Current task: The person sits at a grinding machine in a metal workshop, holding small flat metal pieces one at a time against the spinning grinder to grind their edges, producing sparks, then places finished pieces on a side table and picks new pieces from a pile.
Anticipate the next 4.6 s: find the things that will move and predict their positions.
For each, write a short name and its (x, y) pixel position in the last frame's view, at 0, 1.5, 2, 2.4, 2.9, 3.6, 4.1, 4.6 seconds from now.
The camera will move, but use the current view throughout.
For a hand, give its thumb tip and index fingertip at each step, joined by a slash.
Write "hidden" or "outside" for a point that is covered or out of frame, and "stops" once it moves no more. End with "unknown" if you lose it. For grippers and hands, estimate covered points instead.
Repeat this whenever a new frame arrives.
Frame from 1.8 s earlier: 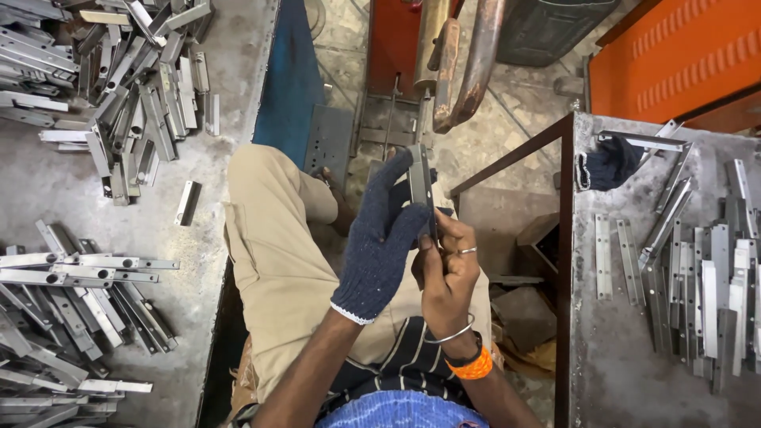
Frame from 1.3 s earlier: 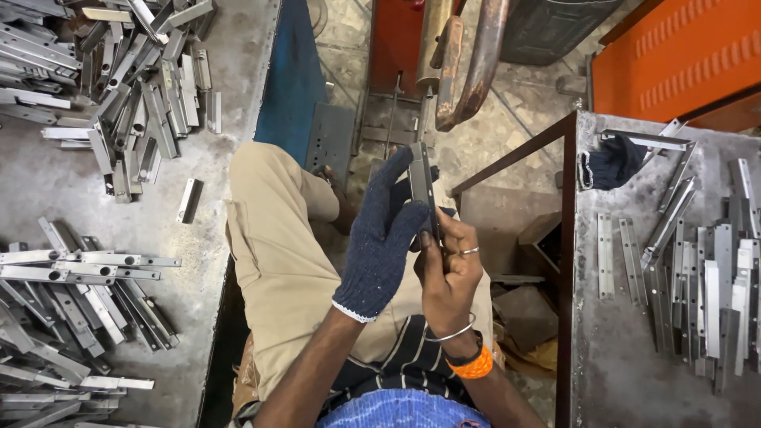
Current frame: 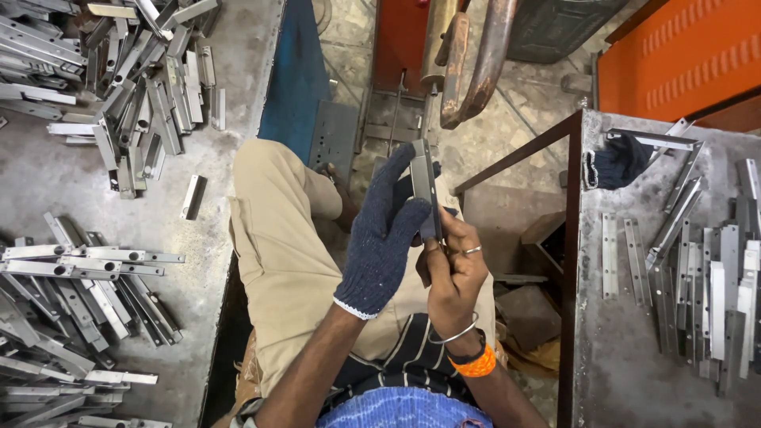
grey metal channel assembly: (424, 190) (464, 157) (462, 163) (458, 136) (469, 85) (472, 117) (304, 202) (68, 245)
left hand: (421, 204)/(404, 152) (465, 154)/(483, 149) (462, 154)/(478, 150) (458, 129)/(453, 120) (477, 149)/(460, 88) (463, 199)/(449, 144) (284, 193)/(302, 192) (116, 245)/(87, 236)
right hand: (430, 241)/(439, 210) (468, 201)/(477, 168) (467, 198)/(475, 167) (457, 206)/(484, 135) (466, 157)/(486, 101) (459, 187)/(482, 135) (324, 249)/(321, 227) (261, 270)/(255, 249)

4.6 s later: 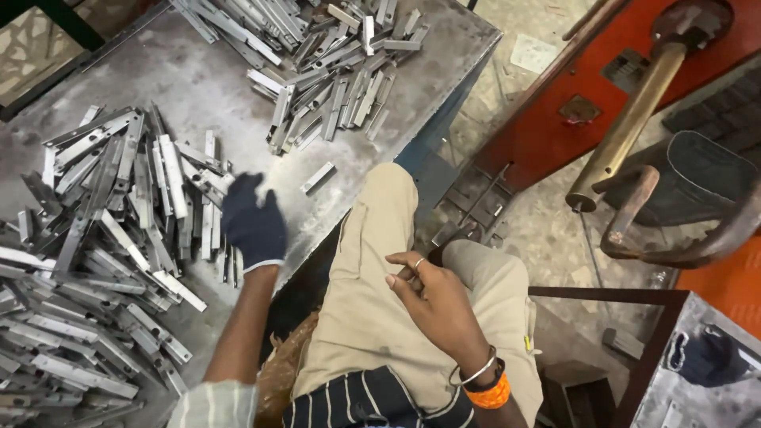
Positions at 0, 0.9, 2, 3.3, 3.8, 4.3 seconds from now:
short metal channel piece: (317, 178) (487, 267) (462, 260) (506, 258) (523, 266) (529, 268)
long metal channel strip with holes: hidden hidden (542, 322) (519, 270) (533, 278) (539, 280)
left hand: (272, 194)/(261, 178) (520, 283)/(524, 266) (500, 280)/(500, 282) (519, 272)/(528, 257) (536, 288)/(542, 272) (543, 294)/(543, 269)
right hand: (391, 281)/(392, 261) (581, 339)/(582, 330) (593, 351)/(605, 332) (519, 321)/(539, 286) (535, 322)/(548, 304) (538, 324)/(553, 306)

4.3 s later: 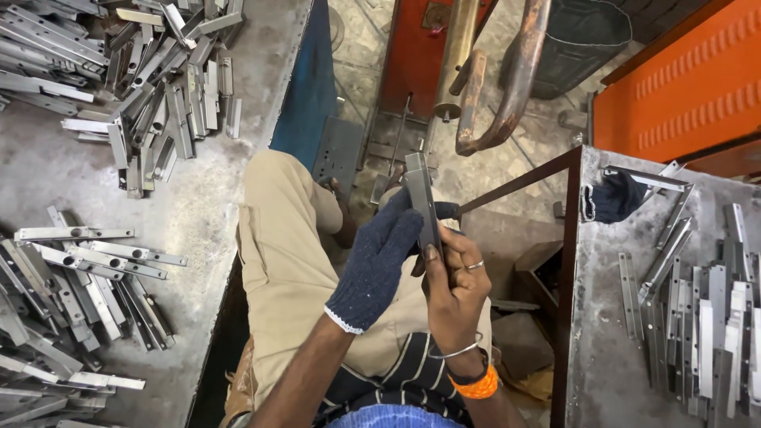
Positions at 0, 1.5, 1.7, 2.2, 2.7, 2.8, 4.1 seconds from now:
short metal channel piece: (419, 197) (433, 202) (440, 204) (460, 201) (481, 188) (483, 185) (498, 133)
long metal channel strip with holes: (423, 206) (437, 209) (444, 212) (463, 209) (484, 188) (486, 186) (503, 111)
left hand: (415, 223)/(414, 196) (428, 221)/(443, 200) (435, 225)/(448, 207) (456, 216)/(474, 191) (476, 184)/(492, 178) (476, 182)/(489, 169) (497, 183)/(482, 119)
right hand: (430, 251)/(436, 227) (439, 258)/(446, 232) (443, 259)/(451, 235) (460, 258)/(469, 237) (479, 236)/(489, 214) (478, 235)/(488, 212) (479, 179)/(500, 142)

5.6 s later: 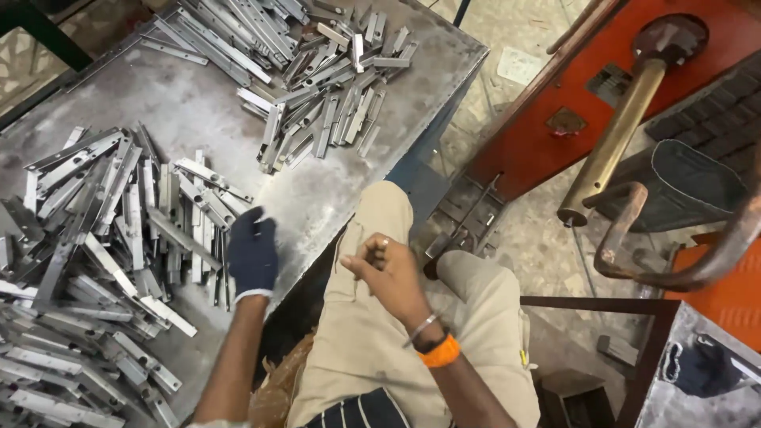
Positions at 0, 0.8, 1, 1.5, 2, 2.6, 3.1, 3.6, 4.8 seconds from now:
long metal channel strip with holes: outside outside outside outside outside outside outside outside (555, 321)
short metal channel piece with round hole: hidden hidden hidden hidden (329, 186) (471, 256) (536, 339) (554, 363) (517, 304)
bunch of short metal channel pieces: (342, 117) (354, 118) (345, 136) (322, 169) (315, 174) stops
left hand: (268, 223)/(258, 212) (383, 130)/(372, 94) (366, 148)/(367, 122) (342, 187)/(333, 154) (339, 198)/(327, 201) (466, 272)/(467, 228) (540, 345)/(551, 329) (569, 340)/(575, 347) (518, 305)/(524, 287)
right hand: (346, 260)/(360, 266) (366, 205)/(361, 204) (359, 205)/(355, 203) (360, 200)/(355, 197) (377, 199)/(372, 196) (482, 260)/(472, 256) (596, 377)/(593, 369) outside (548, 334)/(546, 323)

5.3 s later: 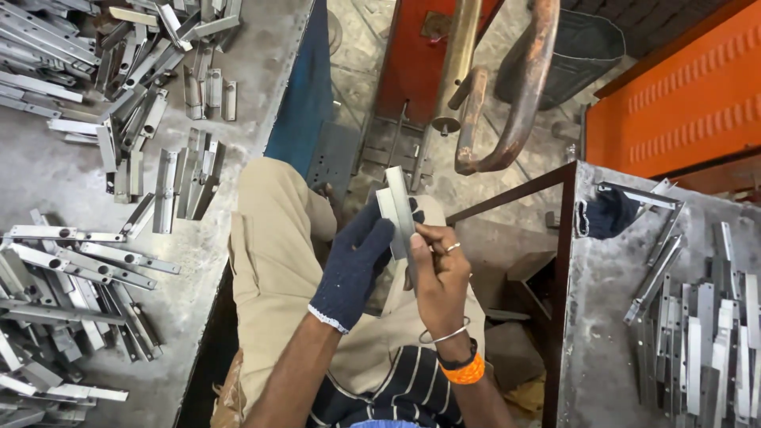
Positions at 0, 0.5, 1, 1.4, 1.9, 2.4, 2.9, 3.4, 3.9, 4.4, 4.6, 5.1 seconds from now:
long metal channel strip with holes: (403, 218) (392, 212) (397, 211) (401, 211) (402, 213) (403, 214) (394, 215) (396, 216) (422, 224) (436, 227) (437, 226) (455, 219)
short metal channel piece with round hole: (391, 219) (386, 208) (391, 205) (396, 204) (398, 206) (399, 208) (390, 207) (393, 210) (419, 218) (434, 221) (435, 221) (455, 215)
left hand: (388, 225)/(392, 203) (386, 222)/(399, 206) (391, 224)/(397, 207) (397, 226)/(404, 218) (399, 229)/(403, 214) (397, 224)/(400, 207) (386, 216)/(401, 217) (392, 220)/(412, 220) (414, 237)/(421, 224) (434, 241)/(428, 193) (434, 240)/(428, 186) (452, 235)/(425, 160)
right hand: (416, 240)/(412, 231) (401, 256)/(404, 225) (406, 252)/(411, 230) (408, 254)/(413, 232) (410, 255)/(415, 238) (411, 257)/(416, 238) (399, 265)/(406, 229) (405, 255)/(409, 231) (428, 271)/(435, 246) (436, 275)/(448, 249) (436, 275)/(448, 249) (455, 273)/(463, 250)

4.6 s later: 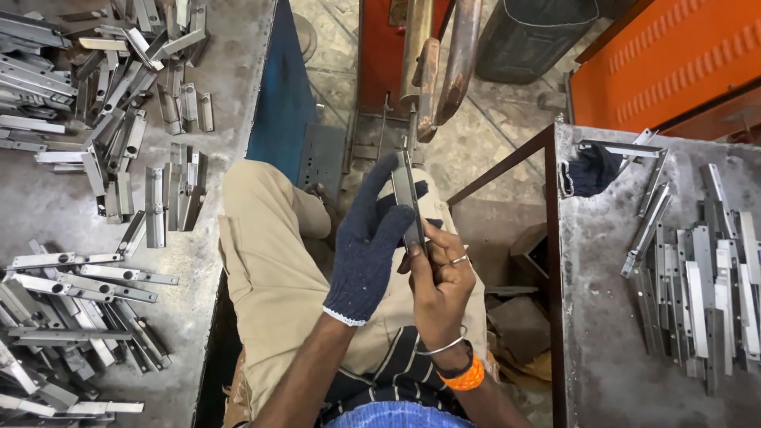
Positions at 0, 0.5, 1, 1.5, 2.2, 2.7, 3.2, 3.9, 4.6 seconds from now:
long metal channel strip with holes: (409, 201) (424, 189) (440, 159) (444, 151) (442, 147) (445, 85) (450, 142) (216, 243) outside
short metal channel piece with round hole: (404, 195) (421, 184) (436, 152) (441, 144) (440, 137) (446, 83) (449, 141) (211, 241) outside
left hand: (403, 212)/(391, 161) (418, 204)/(384, 136) (434, 169)/(426, 121) (439, 155)/(413, 103) (436, 140)/(414, 103) (438, 156)/(427, 111) (448, 205)/(436, 161) (214, 233)/(224, 231) (117, 263)/(97, 254)
right hand: (413, 249)/(422, 222) (430, 244)/(435, 221) (442, 215)/(450, 192) (446, 203)/(453, 178) (436, 219)/(456, 162) (438, 153)/(455, 112) (442, 205)/(457, 169) (290, 240)/(291, 221) (273, 278)/(268, 258)

